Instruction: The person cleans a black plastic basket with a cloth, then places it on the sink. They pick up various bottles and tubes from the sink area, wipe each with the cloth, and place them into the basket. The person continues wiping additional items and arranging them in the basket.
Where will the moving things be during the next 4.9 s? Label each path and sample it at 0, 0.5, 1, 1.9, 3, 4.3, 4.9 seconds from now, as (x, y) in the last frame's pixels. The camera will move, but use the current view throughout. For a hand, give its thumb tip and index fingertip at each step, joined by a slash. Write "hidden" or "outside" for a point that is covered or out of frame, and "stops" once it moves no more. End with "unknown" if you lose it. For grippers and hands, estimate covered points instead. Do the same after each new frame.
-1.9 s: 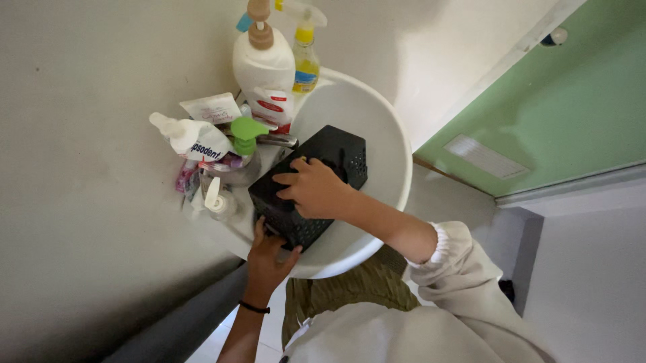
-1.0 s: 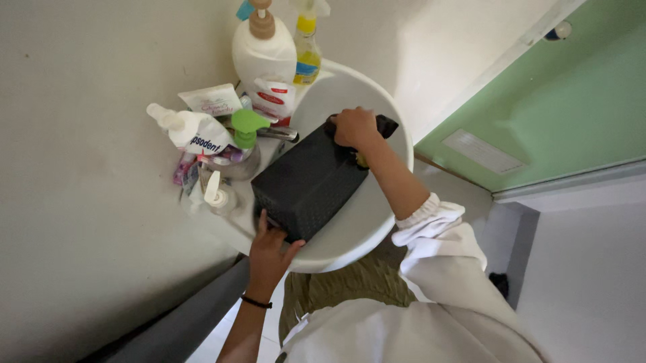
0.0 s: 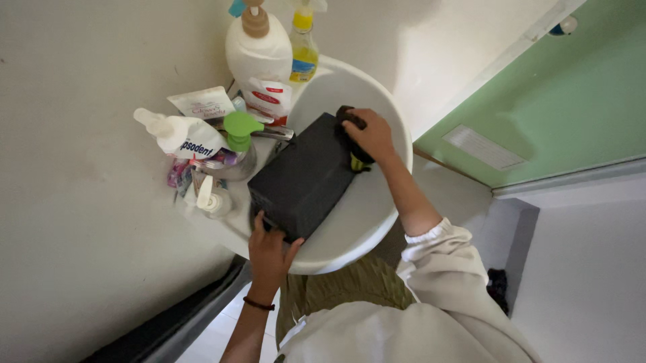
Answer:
black perforated plastic basket: (303, 177) (306, 179) (327, 195) (307, 170) (297, 168) (299, 167) (306, 181)
black cloth: (354, 139) (361, 178) (402, 174) (359, 151) (351, 146) stops
left hand: (302, 241)/(282, 237) (306, 244)/(288, 238) (334, 258)/(322, 242) (286, 233)/(288, 219) (274, 224)/(277, 223) (311, 221)/(259, 195) (295, 235)/(238, 209)
right hand: (345, 123)/(349, 111) (360, 158)/(365, 150) (407, 148)/(410, 138) (355, 142)/(361, 122) (268, 114)/(266, 103) (331, 113)/(333, 110) (336, 115)/(336, 110)

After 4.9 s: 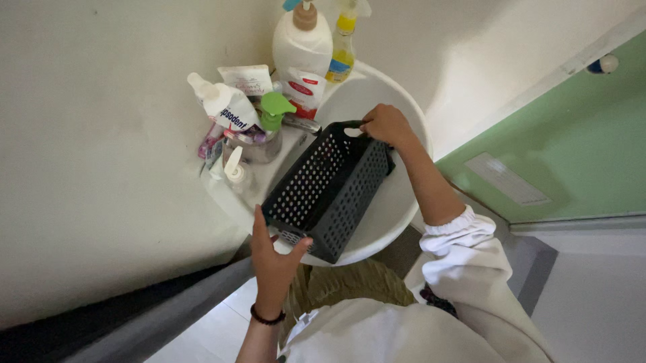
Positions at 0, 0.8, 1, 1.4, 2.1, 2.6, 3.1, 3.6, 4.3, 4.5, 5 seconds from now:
black perforated plastic basket: (326, 190) (331, 172) (343, 159) (364, 135) (382, 140) (346, 172) (325, 195) (320, 196) (326, 195) (335, 194) (374, 150)
left hand: (309, 241)/(258, 207) (301, 224)/(264, 196) (297, 210)/(279, 183) (308, 155)/(307, 143) (314, 158)/(317, 148) (295, 201)/(289, 180) (298, 258)/(281, 224) (329, 271)/(293, 234) (317, 259)/(285, 231) (309, 252)/(290, 222) (321, 176)/(318, 164)
right hand: (363, 129)/(364, 124) (370, 111)/(372, 108) (384, 99)/(388, 96) (416, 96)/(422, 96) (450, 116)/(453, 107) (403, 125)/(401, 126) (371, 142)/(365, 136) (363, 150)/(355, 142) (376, 146)/(370, 140) (390, 138)/(388, 132) (430, 153)/(438, 147)

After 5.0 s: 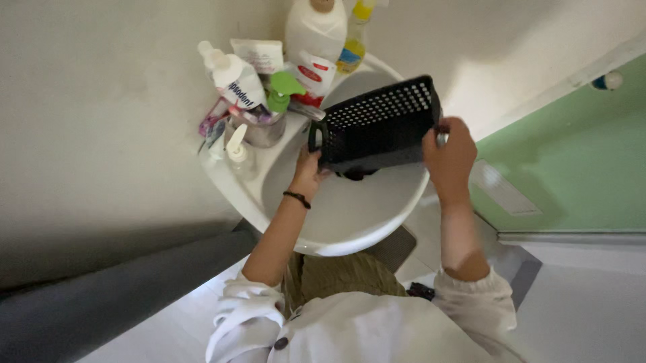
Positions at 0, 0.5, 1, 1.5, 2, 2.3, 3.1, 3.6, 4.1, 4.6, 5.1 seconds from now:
black perforated plastic basket: (376, 126) (369, 143) (365, 144) (347, 152) (328, 128) (320, 126) (319, 134) (329, 134) (357, 107) (373, 88) (378, 92)
red and white soap refill pouch: (312, 80) (312, 80) (312, 80) (312, 80) (312, 80) (312, 80) (293, 86) (422, 23) (485, 71) (488, 102) (450, 141)
left hand: (319, 149)/(317, 139) (321, 124)/(313, 113) (318, 132)/(314, 126) (323, 175)/(309, 151) (280, 155)/(283, 144) (268, 143)/(273, 134) (276, 150)/(273, 142) (283, 177)/(286, 158) (303, 159)/(303, 139) (318, 142)/(315, 123) (327, 145)/(326, 124)
right hand: (431, 129)/(440, 124) (401, 189)/(406, 191) (408, 137)/(408, 126) (381, 175)/(385, 166) (333, 147)/(361, 125) (326, 79)/(335, 40) (318, 93)/(306, 90) (450, 32)/(461, 34) (509, 81)/(516, 82) (506, 107)/(515, 104) (461, 141)/(470, 141)

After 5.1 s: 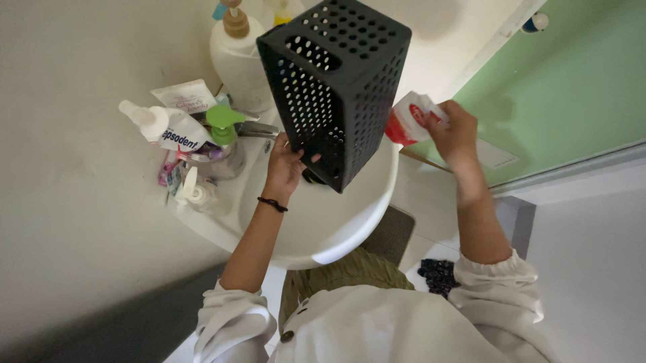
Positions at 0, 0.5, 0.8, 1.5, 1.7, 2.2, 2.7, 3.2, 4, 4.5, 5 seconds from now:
black perforated plastic basket: (336, 91) (317, 101) (316, 107) (333, 109) (333, 108) (345, 118) (325, 167) (325, 175) (308, 162) (310, 156) (310, 162)
red and white soap refill pouch: (414, 119) (401, 140) (404, 148) (406, 157) (408, 157) (418, 143) (425, 139) (383, 130) (346, 127) (346, 118) (345, 128)
large white bottle with tan pump: (241, 61) (241, 61) (241, 61) (241, 61) (241, 61) (241, 61) (241, 61) (241, 61) (241, 61) (241, 61) (252, 39)
left hand: (302, 154)/(295, 134) (302, 161)/(296, 137) (307, 165)/(300, 141) (314, 164)/(310, 147) (314, 163)/(311, 144) (295, 175)/(292, 158) (261, 202)/(263, 184) (267, 200)/(269, 186) (275, 199)/(241, 171) (275, 195)/(242, 167) (278, 194)/(242, 165)
right hand: (426, 116)/(434, 113) (410, 135)/(416, 128) (415, 143)/(420, 139) (418, 154)/(420, 148) (420, 154)/(422, 149) (435, 139)/(435, 136) (445, 132)/(446, 132) (411, 124)/(411, 122) (357, 119)/(363, 118) (357, 106)/(361, 94) (255, 49)/outside

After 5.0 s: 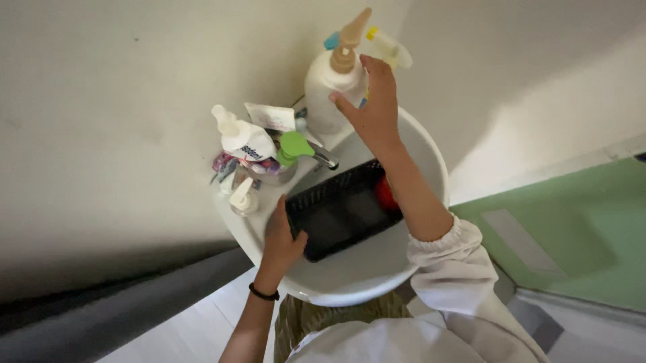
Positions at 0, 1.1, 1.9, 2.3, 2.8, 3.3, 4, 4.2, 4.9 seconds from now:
black perforated plastic basket: (345, 210) (355, 205) (359, 207) (355, 206) (352, 204) (353, 199) (349, 201) (344, 206) (345, 209)
large white bottle with tan pump: (333, 91) (397, 126) (325, 223) (318, 223) (313, 224) (305, 219) (303, 211) stops
white bottle with blue pump: (332, 42) hidden hidden hidden hidden hidden hidden hidden (353, 166)
left hand: (304, 230)/(281, 191) (302, 230)/(279, 193) (295, 228)/(282, 201) (295, 234)/(283, 200) (294, 234)/(281, 198) (294, 227)/(283, 198) (292, 224)/(281, 197) (290, 221)/(277, 190) (292, 228)/(280, 186)
right hand: (332, 96)/(361, 56) (397, 152)/(474, 106) (313, 235)/(343, 195) (324, 245)/(318, 201) (299, 256)/(335, 196) (312, 253)/(310, 193) (410, 141)/(409, 127) (389, 152)/(386, 136) (373, 177)/(355, 151)

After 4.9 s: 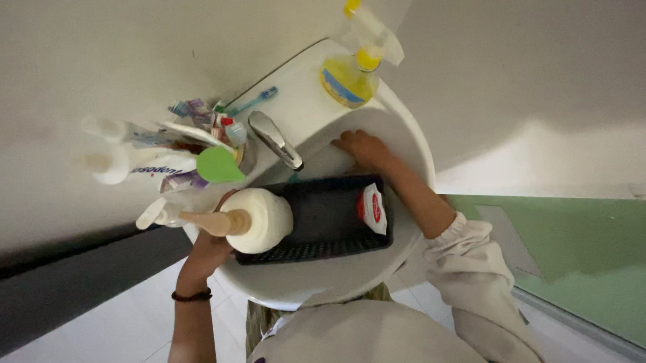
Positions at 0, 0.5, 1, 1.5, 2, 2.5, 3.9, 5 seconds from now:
black perforated plastic basket: (311, 219) (314, 211) (318, 212) (319, 219) (324, 212) (325, 209) (318, 216) (321, 209)
white bottle with blue pump: (328, 161) (363, 143) (422, 154) (332, 186) (301, 198) (303, 215) (224, 311) (224, 311)
small clear bottle with white pump: (167, 213) (167, 213) (167, 213) (167, 213) (167, 213) (167, 213) (167, 213) (209, 254)
left hand: (249, 239)/(236, 190) (248, 230)/(234, 193) (257, 237)/(241, 194) (257, 238)/(248, 199) (265, 237)/(247, 196) (269, 245)/(242, 194) (268, 247)/(244, 203) (271, 247)/(239, 206)
right hand: (350, 173)/(332, 142) (390, 154)/(390, 124) (423, 190)/(433, 154) (327, 213)/(337, 179) (307, 222)/(314, 201) (303, 233)/(305, 201) (223, 259)/(207, 236) (272, 288)/(277, 251)

